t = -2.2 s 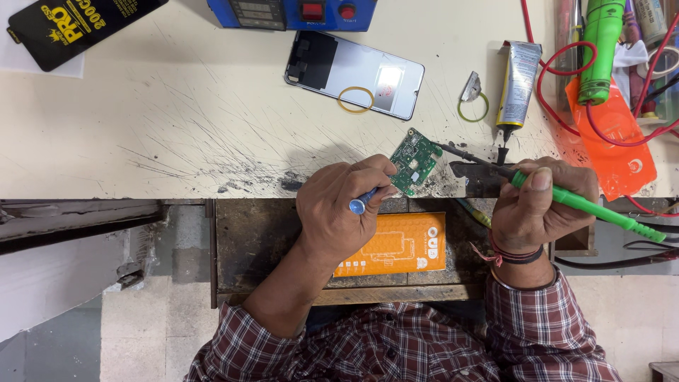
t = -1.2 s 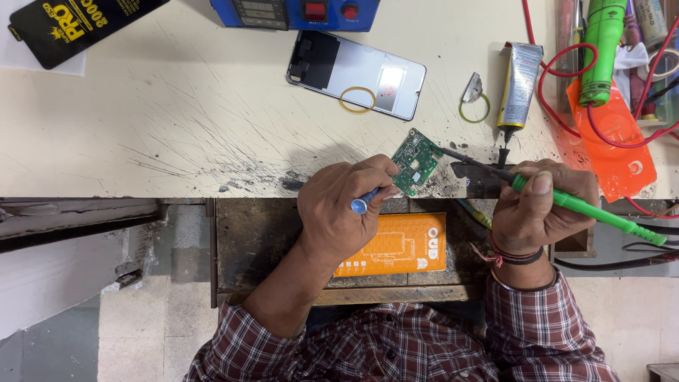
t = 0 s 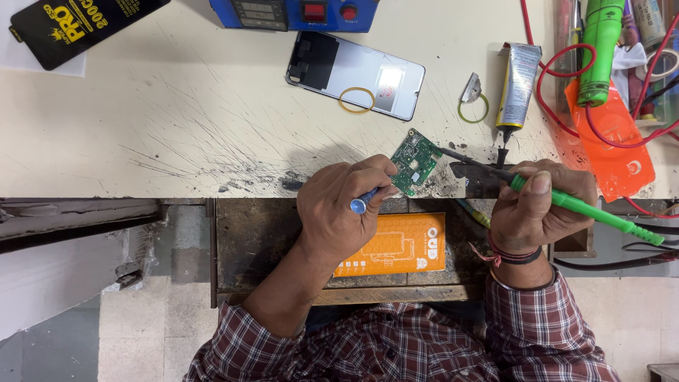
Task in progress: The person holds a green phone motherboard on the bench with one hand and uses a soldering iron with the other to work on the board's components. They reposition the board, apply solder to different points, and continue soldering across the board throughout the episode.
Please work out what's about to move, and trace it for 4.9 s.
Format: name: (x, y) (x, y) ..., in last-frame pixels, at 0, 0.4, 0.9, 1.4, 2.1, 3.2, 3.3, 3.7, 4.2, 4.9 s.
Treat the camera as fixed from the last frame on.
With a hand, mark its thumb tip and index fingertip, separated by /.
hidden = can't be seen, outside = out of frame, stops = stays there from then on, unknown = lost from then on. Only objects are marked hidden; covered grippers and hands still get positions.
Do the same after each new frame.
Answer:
green-handled soldering iron: (554, 196) (553, 196) (554, 197) (553, 195) (554, 197) (542, 196) (538, 195) (535, 194) stops
right hand: (547, 175)/(541, 175) (545, 174)/(539, 177) (547, 175)/(539, 176) (546, 173)/(540, 176) (547, 175)/(538, 177) (529, 177)/(531, 175) (525, 176)/(525, 174) (519, 175)/(521, 173) stops

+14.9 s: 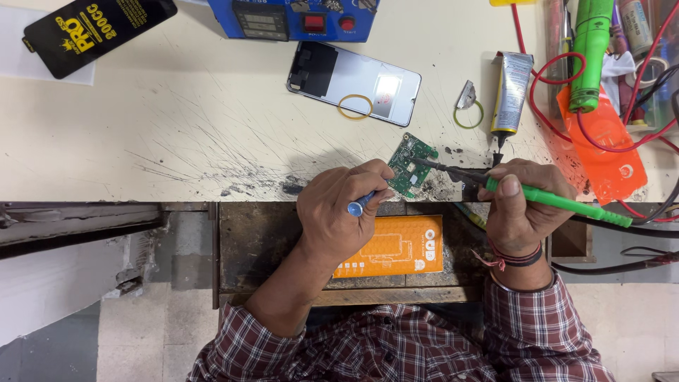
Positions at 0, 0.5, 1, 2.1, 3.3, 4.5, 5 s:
green-handled soldering iron: (526, 193) (527, 191) (526, 188) (528, 188) (523, 191) (530, 166) (519, 140)
green phone circuit board: (410, 166) (410, 165) (408, 165) (408, 166) (406, 164) (409, 157) (413, 147)
small blue screwdriver: (363, 203) (363, 202) (361, 198) (360, 199) (360, 198) (368, 174) (375, 156)
left hand: (394, 185)/(378, 184) (395, 185)/(378, 184) (393, 183)/(377, 182) (392, 182)/(376, 182) (391, 184)/(375, 182) (395, 169)/(382, 160) (396, 153)/(388, 142)
right hand: (513, 177)/(509, 175) (514, 176)/(508, 177) (513, 175)/(505, 176) (511, 172)/(506, 173) (507, 174)/(503, 173) (519, 151)/(510, 157) (506, 133)/(501, 132)

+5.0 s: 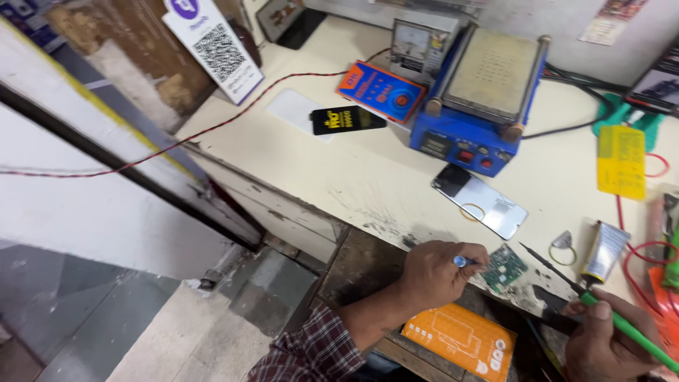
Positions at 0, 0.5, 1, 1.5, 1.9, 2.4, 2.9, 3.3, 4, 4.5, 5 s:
green-handled soldering iron: (615, 320) (594, 331) (595, 362) (583, 339) (591, 327) (585, 319) (585, 318) (590, 313) (589, 306) (591, 320) (598, 332)
green phone circuit board: (503, 268) (494, 272) (490, 276) (489, 271) (491, 268) (488, 265) (488, 266) (488, 266) (489, 266) (493, 269) (494, 272)
small blue screwdriver: (467, 262) (448, 270) (438, 285) (439, 272) (444, 262) (444, 258) (444, 258) (444, 259) (444, 259) (443, 264) (441, 271)
left hand: (486, 266)/(482, 256) (475, 273)/(465, 264) (469, 285)/(454, 279) (465, 271)/(454, 268) (470, 264)/(459, 260) (467, 260)/(458, 255) (468, 260)/(458, 256) (468, 260)/(458, 256) (468, 262)/(460, 255) (467, 266)/(460, 261) (471, 274)/(457, 267)
right hand: (601, 307)/(596, 306) (583, 314)/(580, 311) (582, 337)/(581, 329) (576, 319)/(569, 315) (582, 308)/(576, 305) (575, 300)/(568, 297) (577, 301)/(568, 298) (581, 298)/(578, 297) (579, 289)/(582, 297) (582, 297)/(586, 311) (586, 305)/(593, 322)

